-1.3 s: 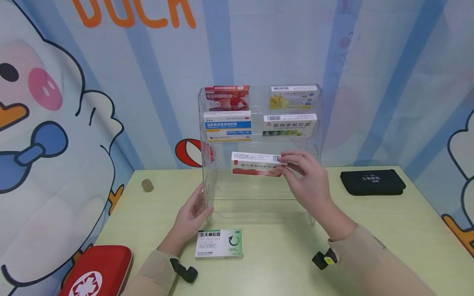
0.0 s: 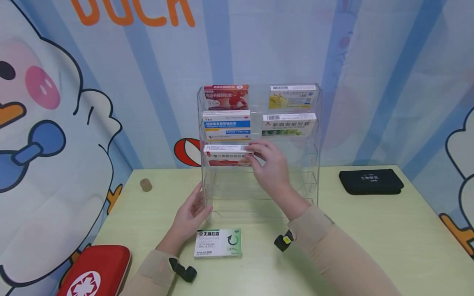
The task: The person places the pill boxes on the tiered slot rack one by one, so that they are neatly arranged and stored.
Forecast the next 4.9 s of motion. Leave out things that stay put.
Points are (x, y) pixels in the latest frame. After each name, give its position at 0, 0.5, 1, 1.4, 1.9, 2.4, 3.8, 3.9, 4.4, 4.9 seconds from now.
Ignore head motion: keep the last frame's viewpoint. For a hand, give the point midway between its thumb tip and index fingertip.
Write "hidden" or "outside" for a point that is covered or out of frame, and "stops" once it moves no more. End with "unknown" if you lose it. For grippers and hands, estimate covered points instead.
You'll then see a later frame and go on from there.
white and green pill box with circular arrow: (218, 243) (218, 243) (218, 243) (218, 243) (218, 243) (218, 243) (227, 238) (228, 237) (242, 217) (274, 163)
right hand: (244, 152) (245, 153) (249, 157) (245, 176) (236, 206) (235, 222) (239, 226) (240, 224) (254, 208) (289, 163)

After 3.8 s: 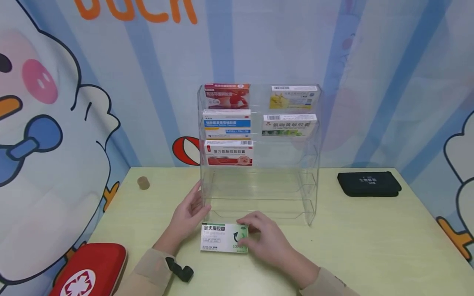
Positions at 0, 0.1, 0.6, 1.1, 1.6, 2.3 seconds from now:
white and green pill box with circular arrow: (224, 238) (225, 237) (240, 217) (274, 163) (290, 139) (289, 149)
right hand: (238, 226) (238, 224) (253, 209) (289, 164) (303, 141) (299, 148)

